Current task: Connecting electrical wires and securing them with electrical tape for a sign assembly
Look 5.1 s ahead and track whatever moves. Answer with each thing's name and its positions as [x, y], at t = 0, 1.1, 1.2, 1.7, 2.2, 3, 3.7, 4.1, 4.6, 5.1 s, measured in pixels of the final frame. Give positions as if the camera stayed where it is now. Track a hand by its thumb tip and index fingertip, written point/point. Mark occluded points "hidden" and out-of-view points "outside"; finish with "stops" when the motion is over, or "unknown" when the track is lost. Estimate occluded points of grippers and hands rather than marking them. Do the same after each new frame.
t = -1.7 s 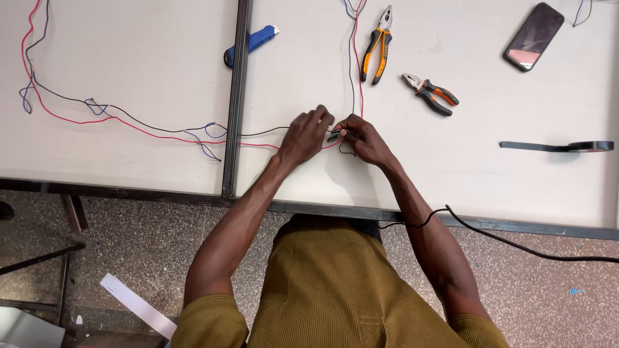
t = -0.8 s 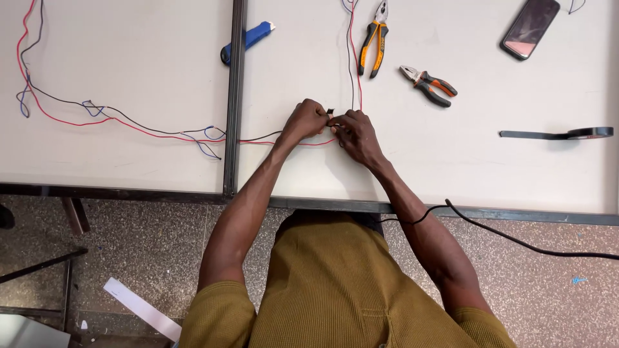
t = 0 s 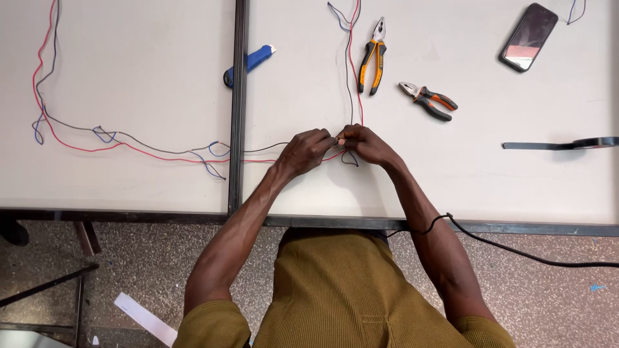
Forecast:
left hand: [328, 143]/[328, 148] [321, 141]/[326, 135] [323, 141]/[335, 136] [329, 145]/[330, 139] [324, 143]/[333, 142] [331, 143]/[335, 147] [329, 146]/[333, 144] [333, 144]/[336, 141] [332, 149]/[334, 147] [335, 141]/[337, 134]
right hand: [339, 143]/[338, 149] [339, 143]/[335, 141] [339, 142]/[335, 142] [339, 147]/[335, 143] [342, 146]/[347, 131] [336, 138]/[338, 140] [342, 147]/[338, 139] [343, 142]/[343, 141] [340, 145]/[341, 143] [341, 139]/[339, 138]

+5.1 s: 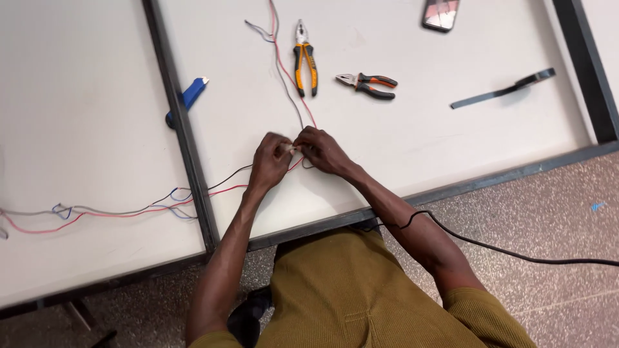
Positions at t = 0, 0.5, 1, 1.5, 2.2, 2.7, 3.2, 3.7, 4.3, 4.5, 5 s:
blue utility knife: [189, 99] [194, 100] [282, 117] [273, 137] [426, 145] [519, 111] [515, 108] [519, 115] [545, 64] [555, 69] [564, 105]
roll of black electrical tape: [536, 78] [536, 78] [536, 78] [536, 78] [536, 78] [536, 78] [536, 78] [536, 78] [535, 76] [535, 82] [539, 101]
left hand: [292, 150]/[292, 143] [218, 102]/[206, 77] [276, 103]/[273, 83] [255, 128]/[250, 117] [410, 132]/[409, 122] [450, 124]/[451, 105] [455, 125]/[451, 107] [454, 125]/[452, 107] [455, 128]/[450, 110] [460, 128]/[456, 110] [496, 89]/[512, 102]
right hand: [297, 147]/[295, 147] [280, 144]/[276, 145] [280, 122]/[270, 108] [277, 154]/[266, 132] [431, 146]/[422, 155] [510, 128]/[516, 109] [519, 123]/[519, 103] [529, 129]/[524, 112] [540, 76]/[550, 59] [543, 82]/[560, 69] [550, 104]/[565, 96]

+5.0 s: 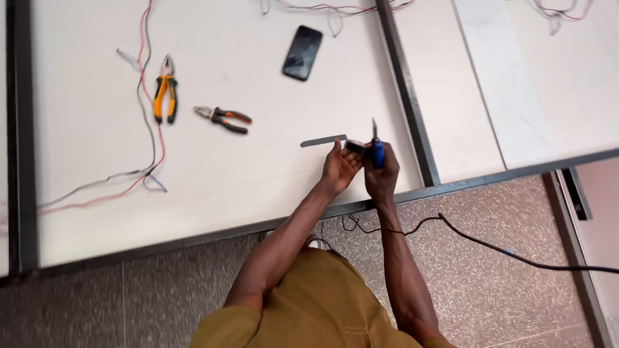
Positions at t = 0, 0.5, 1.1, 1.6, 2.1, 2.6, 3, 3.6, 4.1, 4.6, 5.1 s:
blue utility knife: [377, 152] [379, 154] [281, 168] [241, 190] stops
roll of black electrical tape: [357, 147] [357, 155] [268, 182] [219, 214] [213, 186] [230, 171] [233, 165] [186, 168] [152, 186] [134, 190] [163, 178]
left hand: [338, 134]/[351, 147] [330, 148]/[325, 143] [243, 174]/[237, 167] [205, 201]/[199, 189] [193, 180]/[188, 167] [216, 159]/[211, 147] [220, 154]/[215, 145] [171, 158]/[166, 148] [148, 174]/[147, 164] [128, 178]/[129, 169] [150, 167]/[151, 159]
right hand: [362, 150]/[368, 144] [353, 159]/[364, 154] [275, 192]/[269, 178] [247, 208]/[220, 185] [229, 194]/[213, 179] [289, 96]/[311, 62] [246, 90]/[259, 46] [171, 118]/[173, 64] [135, 150]/[133, 118] [126, 142]/[123, 116] [174, 122]/[195, 88]

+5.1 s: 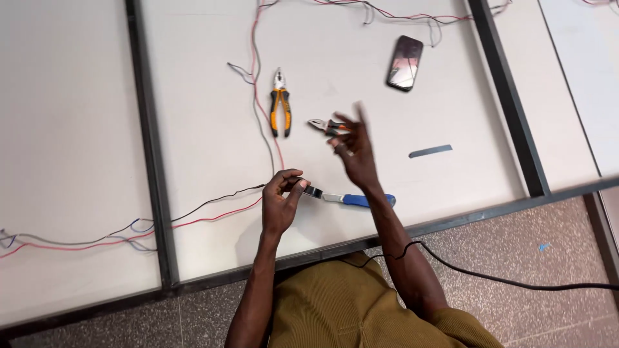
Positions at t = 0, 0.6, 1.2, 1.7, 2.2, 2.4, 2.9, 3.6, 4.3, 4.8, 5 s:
roll of black electrical tape: [313, 191] [321, 191] [278, 192] [310, 194] [359, 178] [356, 183] [387, 157] [342, 152] [309, 155] [326, 159] [353, 159]
black smartphone: [404, 64] [404, 64] [404, 64] [404, 64] [404, 64] [404, 64] [406, 62] [474, 105] stops
yellow and black pliers: [280, 100] [280, 100] [280, 100] [280, 100] [280, 100] [280, 100] [280, 100] [280, 100] [280, 100] [282, 105] [339, 135]
orange and black pliers: [334, 128] [334, 128] [334, 128] [334, 128] [334, 128] [334, 128] [334, 128] [325, 130] [291, 120] [304, 114] [376, 139]
left hand: [304, 182]/[303, 174] [314, 179]/[312, 172] [270, 180]/[268, 171] [292, 179]/[288, 171] [328, 166]/[321, 159] [345, 161]/[342, 153] [380, 141]/[376, 135] [331, 145]/[324, 139] [282, 149]/[273, 147] [302, 152]/[295, 147] [330, 146]/[323, 142]
right hand: [332, 138]/[353, 105] [320, 144]/[330, 101] [280, 194]/[270, 177] [312, 204]/[307, 192] [368, 185]/[355, 172] [374, 167]/[361, 161] [389, 83]/[417, 56] [323, 144]/[319, 123] [282, 131]/[289, 104] [303, 126]/[297, 113] [363, 145]/[356, 127]

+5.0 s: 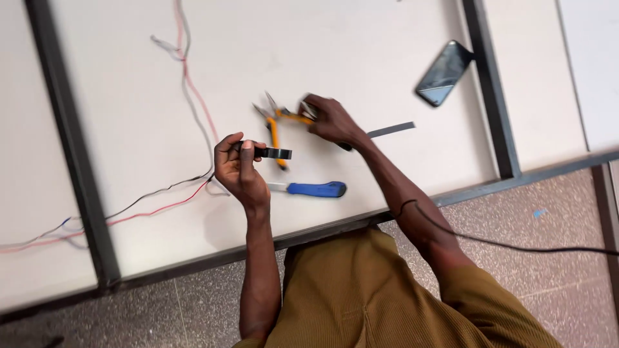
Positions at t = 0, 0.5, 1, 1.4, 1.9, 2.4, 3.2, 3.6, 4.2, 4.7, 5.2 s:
roll of black electrical tape: [279, 154] [399, 148] [371, 150] [344, 155] [293, 138] [297, 141] [336, 141] [346, 106] [394, 45] [397, 25] [396, 32]
yellow and black pliers: [281, 120] [441, 150] [447, 161] stops
orange and black pliers: [322, 123] [484, 148] [449, 156] [421, 163] [385, 172] stops
left hand: [249, 142]/[241, 137] [379, 128]/[374, 121] [368, 138]/[361, 127] [318, 129]/[309, 116] [246, 125]/[235, 113] [188, 117]/[171, 108] [124, 112]/[100, 107] [107, 123]/[90, 123] [189, 75]/[187, 74] [206, 53]/[204, 55] [242, 66]/[216, 51]
right hand: [311, 129]/[302, 109] [472, 157]/[470, 145] [371, 174]/[364, 159] [352, 173]/[348, 158] [309, 135]/[302, 138] [298, 148]/[300, 140] [357, 149]/[335, 144] [356, 118]/[346, 104] [384, 52]/[390, 46] [390, 34]/[394, 29] [385, 42]/[394, 35]

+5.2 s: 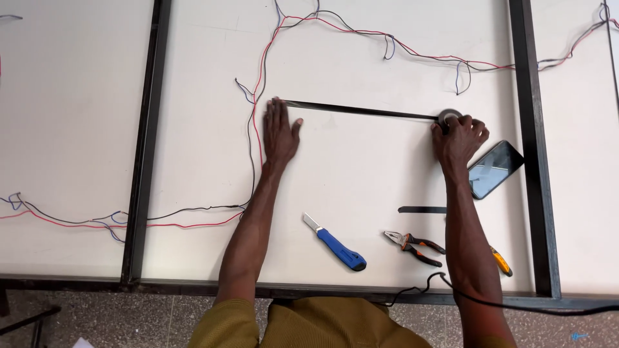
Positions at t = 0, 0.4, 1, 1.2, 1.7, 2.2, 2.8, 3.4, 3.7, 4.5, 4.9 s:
blue utility knife: [337, 246] [337, 246] [337, 246] [337, 246] [337, 246] [337, 246] [332, 215] [314, 145] [312, 140] [311, 148] [343, 147]
roll of black electrical tape: [449, 121] [448, 125] [428, 131] [430, 130] [429, 135] stops
orange and black pliers: [413, 246] [413, 246] [413, 246] [413, 246] [413, 246] [406, 255] [396, 244] stops
left hand: [301, 118]/[283, 101] [315, 124]/[294, 107] [431, 152]/[417, 123] [431, 152]/[421, 121] [415, 158]/[403, 127] [337, 195]/[343, 181] [304, 140]/[296, 118] [284, 123]/[267, 109] [276, 126]/[272, 116] [274, 127]/[277, 122] [296, 152]/[290, 135]
right hand: [437, 127]/[447, 123] [435, 121]/[446, 123] [419, 130]/[430, 126] [420, 130]/[433, 127] [413, 172]/[427, 152] [369, 246]/[375, 233] [328, 231]/[335, 221] [312, 155]/[317, 136] [310, 148]/[311, 127] [310, 159]/[309, 138] [341, 158]/[349, 136]

